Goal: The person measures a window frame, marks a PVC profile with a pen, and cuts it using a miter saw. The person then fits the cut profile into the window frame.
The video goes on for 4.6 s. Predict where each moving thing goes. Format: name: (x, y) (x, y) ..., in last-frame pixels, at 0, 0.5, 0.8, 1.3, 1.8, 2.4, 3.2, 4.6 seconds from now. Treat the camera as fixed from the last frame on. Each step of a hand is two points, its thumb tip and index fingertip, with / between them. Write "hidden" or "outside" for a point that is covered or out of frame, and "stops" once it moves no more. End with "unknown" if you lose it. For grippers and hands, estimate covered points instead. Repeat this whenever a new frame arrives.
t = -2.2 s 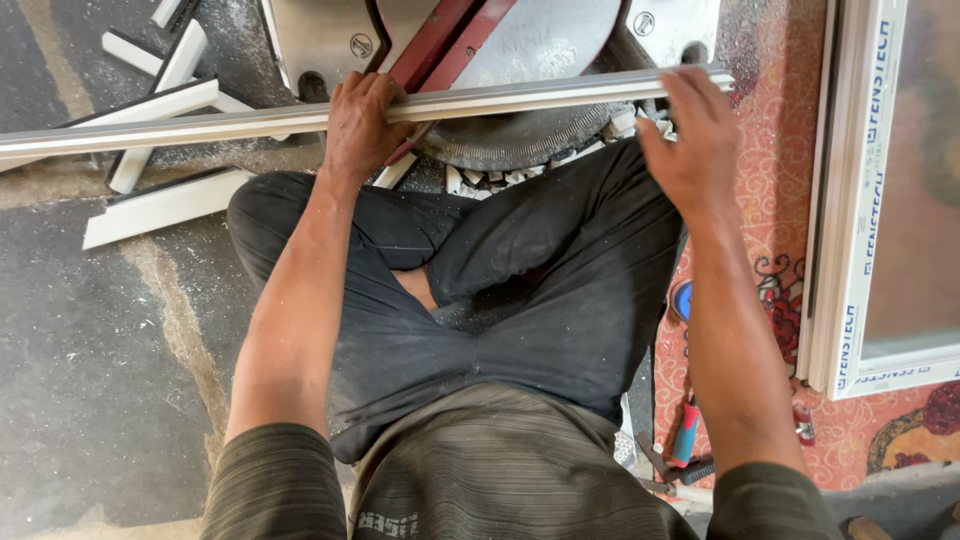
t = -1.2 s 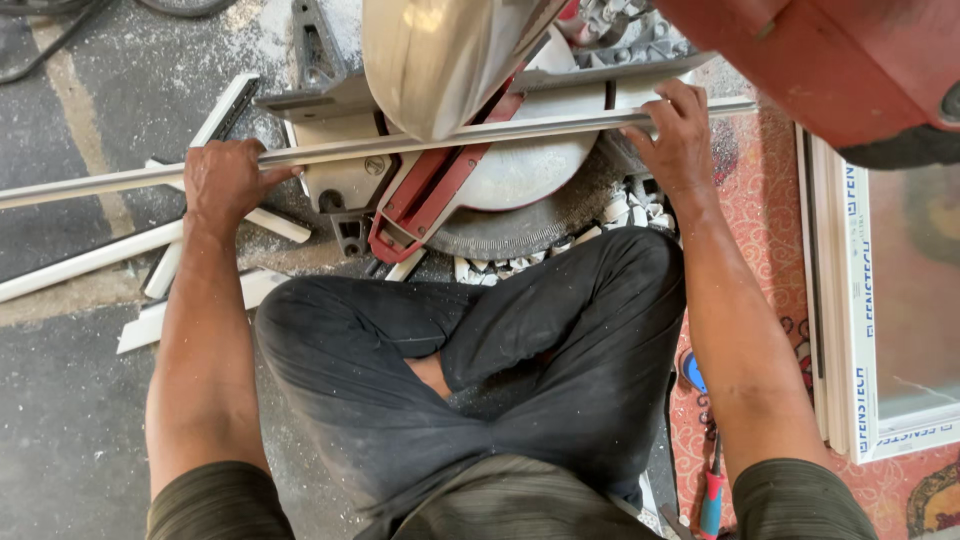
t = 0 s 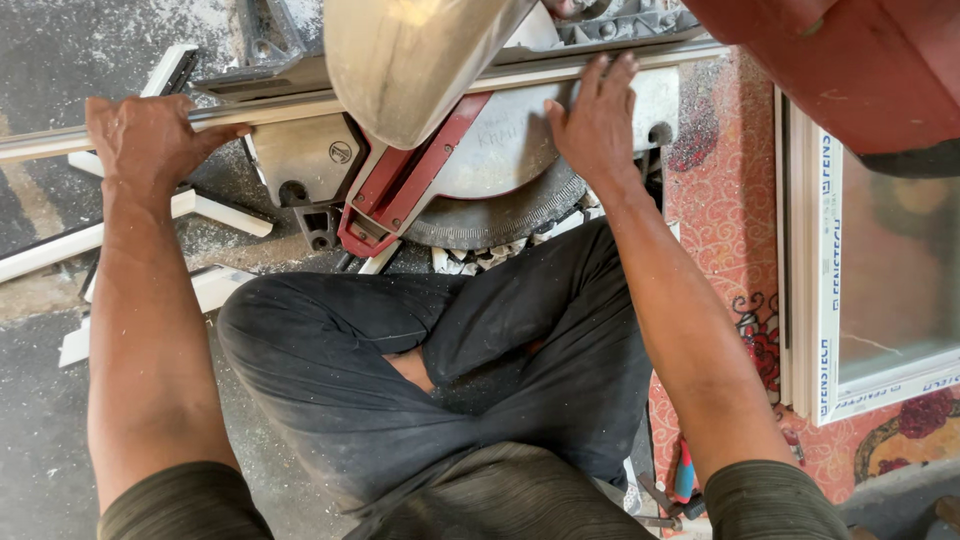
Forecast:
long white PVC profile: (330, 104) (299, 112) (293, 112) (276, 118) (285, 118) (295, 117) stops
left hand: (244, 140)/(190, 143) (234, 141)/(178, 128) (354, 147)/(328, 127) (368, 109)/(358, 92) (364, 109)/(345, 86) stops
right hand: (545, 108)/(603, 59) (526, 118)/(588, 60) (523, 122)/(583, 62) (518, 125)/(580, 64) (523, 126)/(583, 60) (520, 126)/(582, 66) (658, 92)/(699, 52) (679, 78)/(715, 43)

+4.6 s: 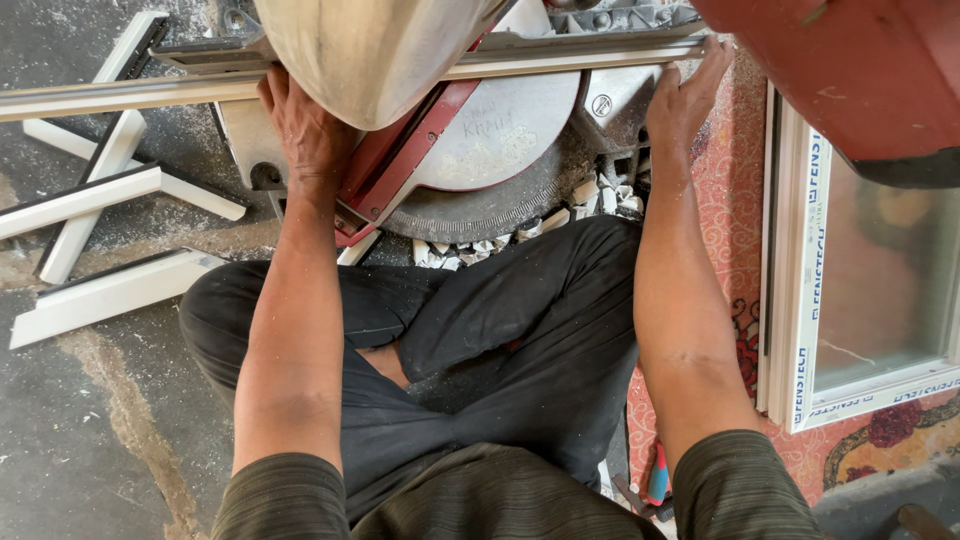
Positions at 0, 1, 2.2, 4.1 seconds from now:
long white PVC profile: (270, 84) (261, 87) (252, 89) (225, 87)
red miter saw head with blade guard: (653, 30) (653, 30) (653, 30) (552, 84)
left hand: (348, 85)/(324, 48) (347, 88)/(312, 49) (305, 93)/(290, 93) (268, 111)/(232, 103)
right hand: (676, 68)/(715, 32) (704, 67)/(749, 49) (689, 64)/(737, 32) (517, 419)/(665, 150)

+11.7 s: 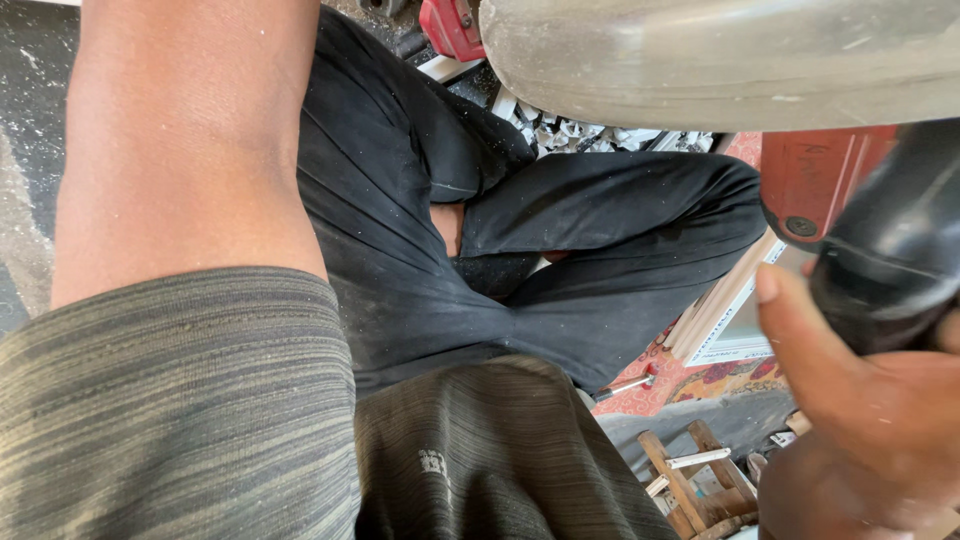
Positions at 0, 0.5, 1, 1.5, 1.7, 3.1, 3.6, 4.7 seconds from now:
short white PVC profile piece: hidden hidden (841, 32) (841, 32) (841, 32) (699, 163) (721, 144) (799, 22)
red miter saw head with blade guard: (795, 120) (815, 90) outside outside stops
right hand: (760, 327)/(811, 258) (611, 192)/(824, 108) outside outside (880, 140)/(944, 96) (640, 322)/(715, 278) (646, 259)/(749, 261) (779, 195)/(865, 100)

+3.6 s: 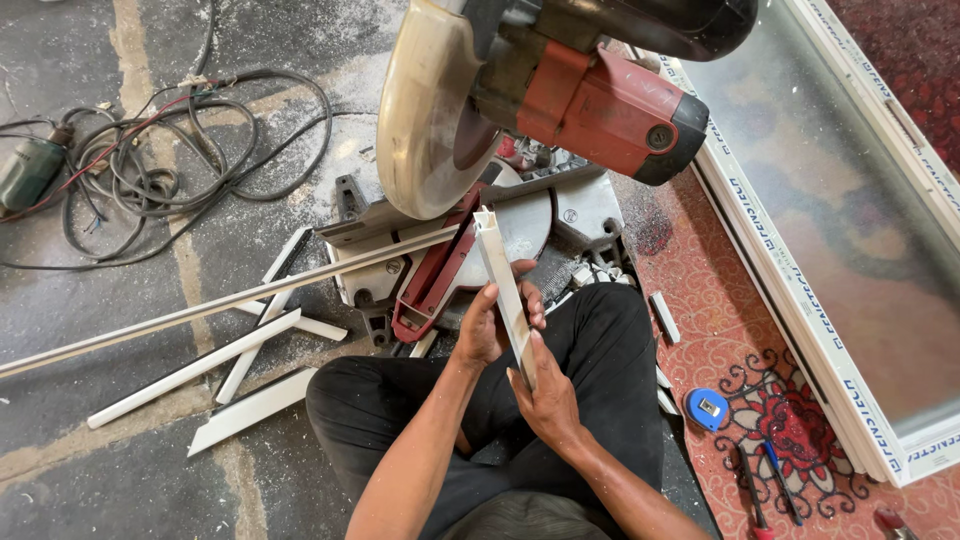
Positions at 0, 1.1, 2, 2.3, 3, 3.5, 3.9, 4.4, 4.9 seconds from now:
short white PVC profile piece: (509, 300) (501, 244) (497, 255) (505, 278) (515, 280) (513, 245) (515, 241) (506, 245) (502, 241)
left hand: (493, 284)/(534, 265) (523, 214)/(508, 215) (515, 214)/(505, 216) (523, 233)/(498, 218) (512, 356)/(491, 331) (515, 304)/(510, 268) stops
right hand: (512, 372)/(539, 332) (486, 305)/(496, 254) (480, 317)/(495, 249) (503, 341)/(511, 278) (511, 275)/(537, 226) (490, 212)/(502, 168) (485, 212)/(497, 165) stops

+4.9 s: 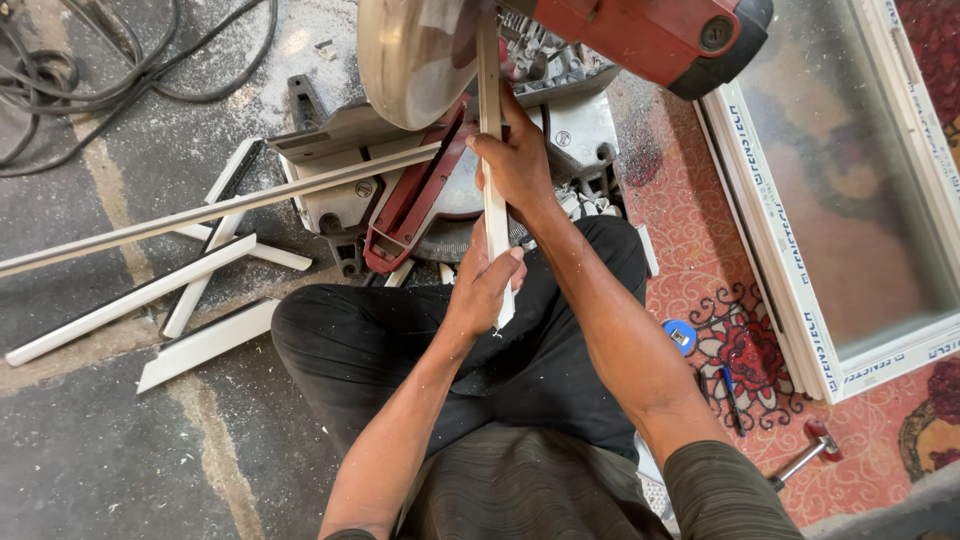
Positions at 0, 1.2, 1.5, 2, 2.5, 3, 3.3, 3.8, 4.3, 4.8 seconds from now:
short white PVC profile piece: (494, 172) (703, 306) (749, 381) (807, 359) (812, 367) (834, 371) (829, 374) (821, 378) (818, 378) (810, 382)
left hand: (518, 256)/(507, 207) (576, 206)/(579, 205) (613, 227)/(608, 229) (639, 357)/(643, 342) (624, 346)/(622, 336) (619, 345)/(618, 334) (620, 342)/(618, 332) (619, 340)/(617, 330) stops
right hand: (477, 143)/(491, 74) (704, 347)/(717, 320) (743, 386)/(753, 364) (797, 353)/(790, 345) (784, 375)/(793, 377) (803, 375)/(822, 382) (801, 377)/(819, 381) (805, 383)/(811, 386) (796, 383)/(819, 393) (792, 391)/(803, 393)

